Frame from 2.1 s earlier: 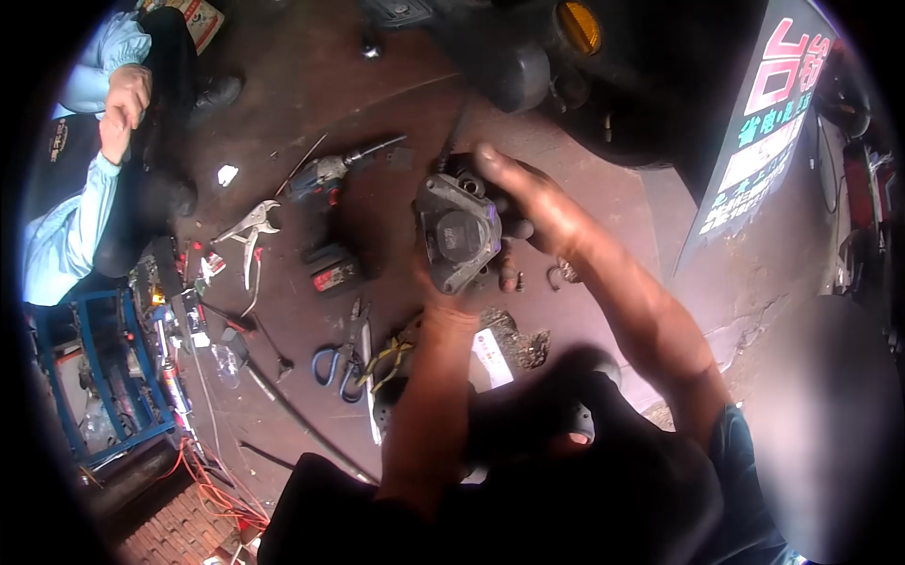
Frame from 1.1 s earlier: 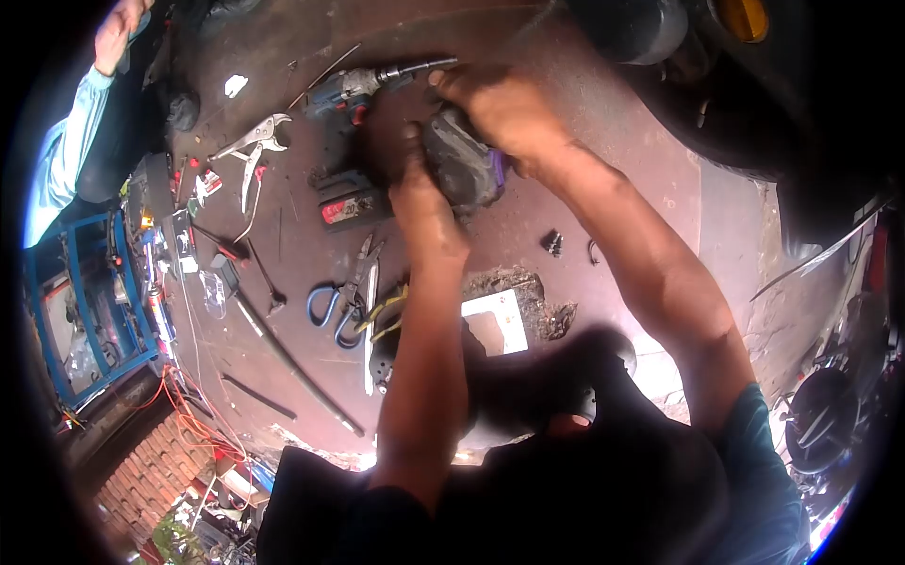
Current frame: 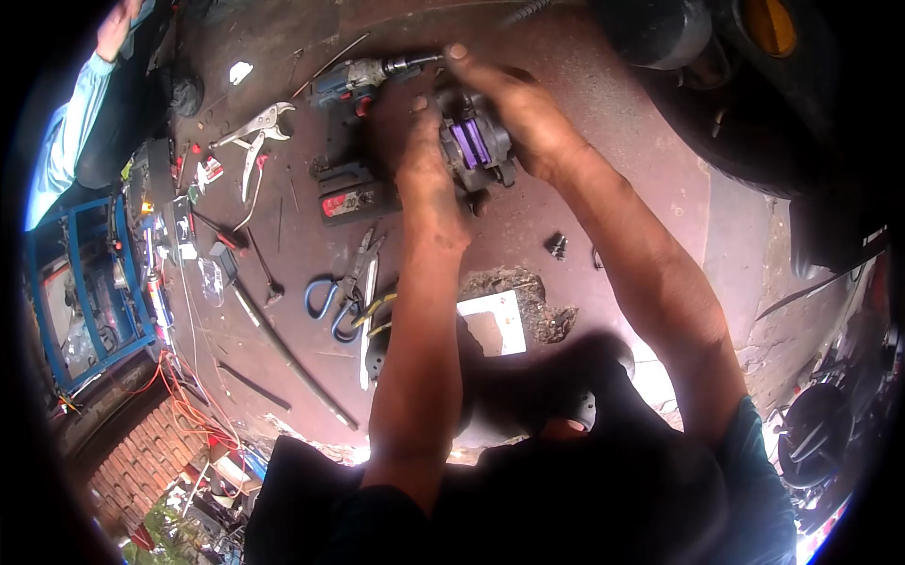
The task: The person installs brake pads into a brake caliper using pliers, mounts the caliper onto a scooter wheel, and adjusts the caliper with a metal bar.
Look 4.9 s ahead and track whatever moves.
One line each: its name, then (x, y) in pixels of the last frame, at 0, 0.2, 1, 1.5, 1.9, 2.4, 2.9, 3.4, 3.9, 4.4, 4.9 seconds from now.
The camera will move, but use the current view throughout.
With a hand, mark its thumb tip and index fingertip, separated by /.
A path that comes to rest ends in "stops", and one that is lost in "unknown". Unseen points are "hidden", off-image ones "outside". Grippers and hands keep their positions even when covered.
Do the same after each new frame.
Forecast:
brake caliper with purple pads: (475, 141) (473, 139) (554, 185) (651, 162) (669, 136) (651, 145) (660, 139) (690, 114) (691, 121) stops
left hand: (417, 103)/(472, 106) (414, 103)/(474, 103) (544, 208)/(527, 179) (634, 186)/(632, 161) (655, 165)/(653, 156) (659, 123)/(649, 115) (662, 88)/(661, 89) (702, 146)/(698, 98) (670, 157)/(673, 97) (693, 155)/(698, 110) (701, 158)/(696, 114)
right hand: (454, 54)/(442, 85) (513, 53)/(481, 79) (620, 172)/(541, 166) (704, 154)/(627, 161) (694, 143)/(658, 121) (677, 149)/(659, 139) (687, 149)/(665, 127) (711, 145)/(680, 107) (733, 146)/(698, 98) (735, 140)/(692, 100) (703, 140)/(685, 123)

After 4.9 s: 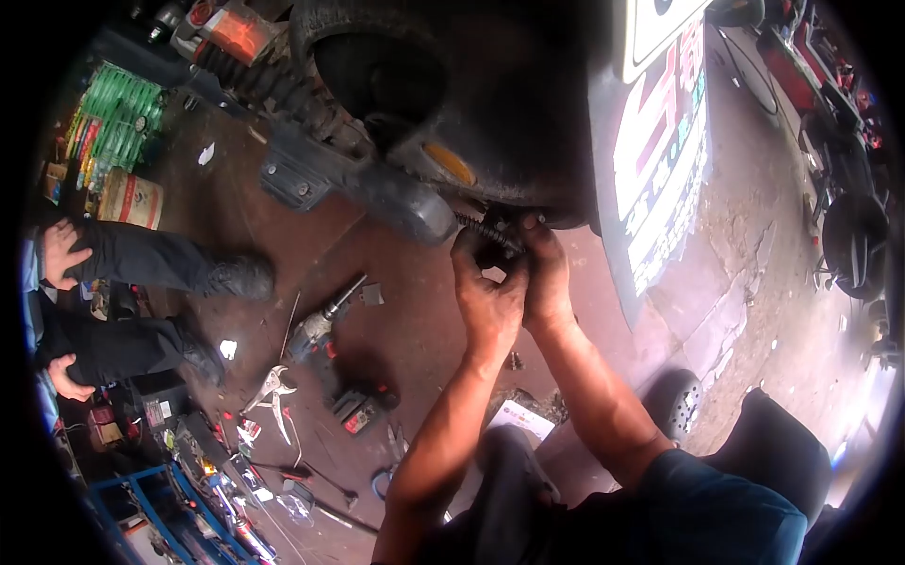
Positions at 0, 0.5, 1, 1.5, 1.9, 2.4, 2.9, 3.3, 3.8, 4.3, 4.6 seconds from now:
left hand: (522, 254)/(494, 234) (516, 251)/(496, 230) (516, 241)/(493, 222) (510, 241)/(496, 228) (485, 308)/(470, 294) (487, 317)/(476, 308) (492, 297)/(486, 288) (458, 323)/(455, 312) (325, 159)/(347, 156) (331, 155)/(341, 151) (331, 154)/(337, 148)
right hand: (524, 231)/(508, 228) (520, 232)/(504, 230) (521, 214)/(496, 214) (525, 201)/(482, 207) (527, 193)/(486, 188) (504, 178)/(459, 177) (516, 185)/(466, 207) (505, 184)/(469, 187) (517, 183)/(478, 182) (510, 183)/(478, 185) (515, 181)/(473, 178)

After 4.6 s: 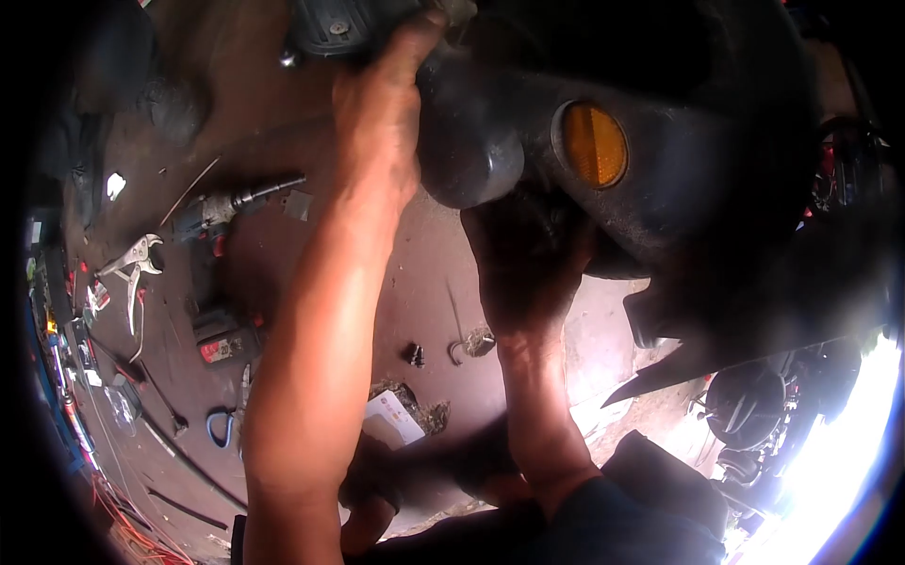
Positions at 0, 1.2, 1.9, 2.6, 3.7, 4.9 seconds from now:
left hand: (439, 12)/(430, 15) (412, 18)/(427, 19) (428, 15)/(442, 16) (432, 12)/(436, 20) (447, 23)/(399, 33) (503, 284)/(460, 236)
right hand: (591, 204)/(536, 163) (599, 217)/(537, 179) (596, 218)/(549, 185) (596, 225)/(518, 178) (592, 203)/(531, 173) (576, 200)/(510, 173)

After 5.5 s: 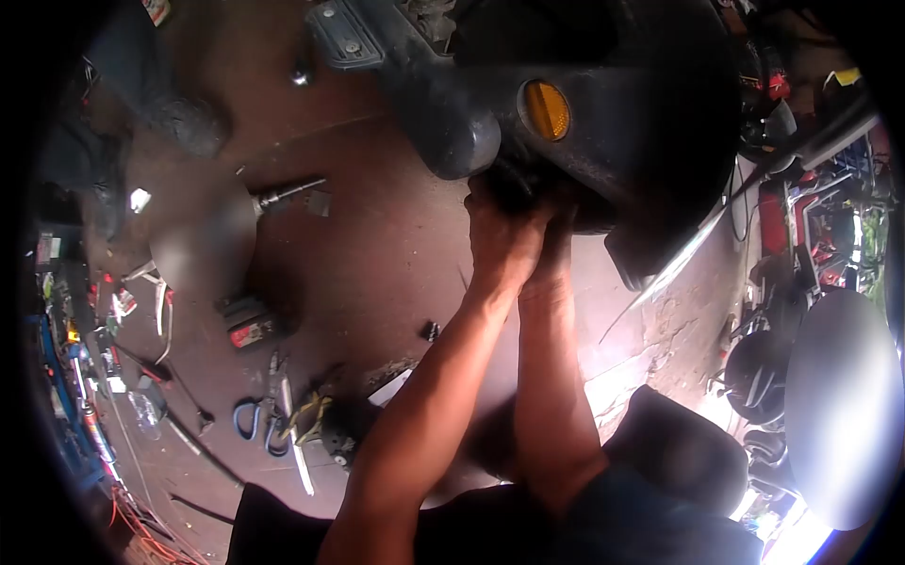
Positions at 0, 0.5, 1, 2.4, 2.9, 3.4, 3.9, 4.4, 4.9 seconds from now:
brake caliper with purple pads: (518, 188) (521, 194) (517, 196) (521, 198) (519, 198) (519, 200) (525, 205) (525, 205) (518, 196)
left hand: (549, 185)/(505, 161) (572, 192)/(532, 174) (544, 195)/(538, 177) (564, 205)/(517, 160) (541, 206)/(504, 168) (535, 219)/(515, 173) (545, 224)/(516, 164) (539, 232)/(505, 178) (449, 322)/(443, 310)
right hand: (564, 190)/(522, 171) (565, 192)/(526, 172) (548, 192)/(514, 172) (578, 183)/(525, 168) (560, 187)/(520, 166) (575, 189)/(533, 166) (584, 189)/(541, 161) (585, 170)/(536, 148) (558, 163)/(500, 142)

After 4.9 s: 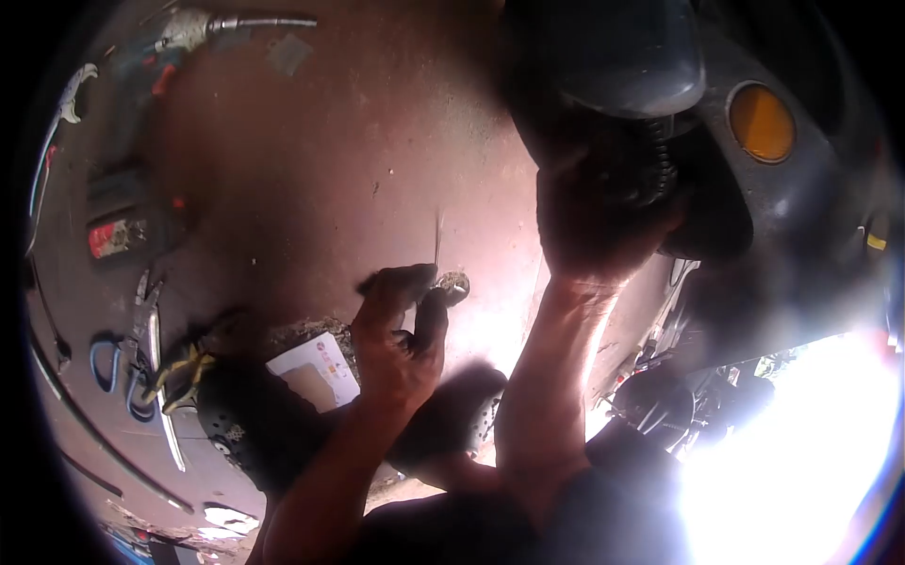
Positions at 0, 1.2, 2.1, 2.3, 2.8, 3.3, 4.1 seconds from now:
brake caliper with purple pads: (622, 169) (616, 173) (632, 176) (637, 173) (644, 179) (643, 173) (649, 167)
left hand: (432, 293)/(432, 275) (564, 237)/(556, 195) (640, 201)/(642, 141) (644, 205)/(643, 141) (643, 199)/(653, 134) (647, 198)/(648, 145) (663, 197)/(662, 153)
right hand: (692, 166)/(646, 98) (679, 182)/(631, 130) unknown

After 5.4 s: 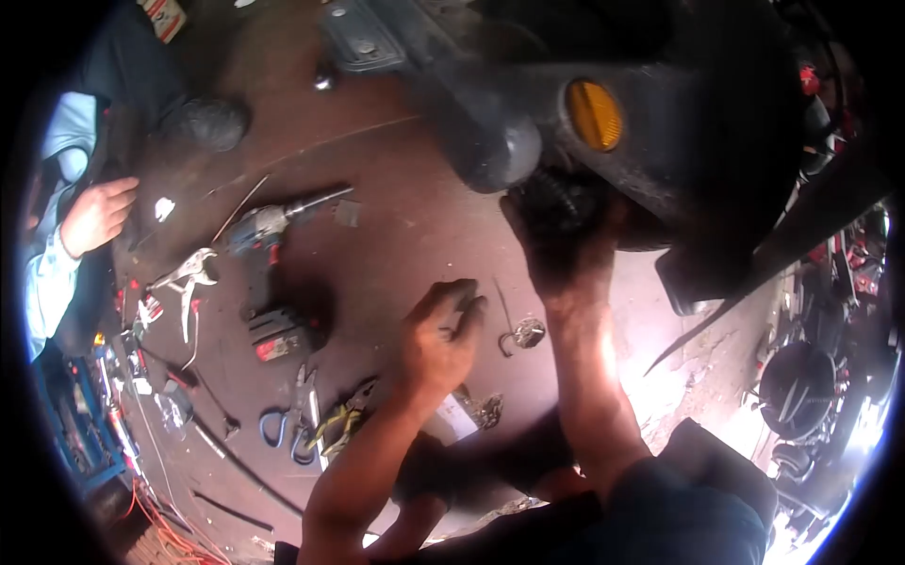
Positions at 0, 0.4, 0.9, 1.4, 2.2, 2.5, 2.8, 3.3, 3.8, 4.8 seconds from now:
brake caliper with purple pads: (561, 209) (560, 203) (524, 272) (482, 285) (285, 320) (293, 315) (339, 262) (328, 248) (330, 245) (347, 241)
flat metal bar: (320, 438) (320, 438) (320, 438) (320, 438) (320, 438) (320, 438) (319, 441) (331, 481) (315, 358) (345, 332)
left hand: (475, 303)/(471, 287) (462, 322)/(461, 309) (359, 411)/(350, 391) (487, 344)/(455, 275) (267, 315)/(334, 304) (303, 328)/(336, 319) (326, 471)/(308, 461) (329, 507)/(326, 509) (308, 442)/(295, 402) (340, 397)/(324, 360)
right hand: (616, 178)/(570, 157) (612, 174)/(572, 153) (572, 248)/(547, 248) (517, 256)/(464, 264) (242, 264)/(219, 302) (238, 242)/(247, 282) (308, 196)/(313, 211) (305, 181)/(310, 197) (307, 175)/(317, 183) (326, 181)/(335, 188)

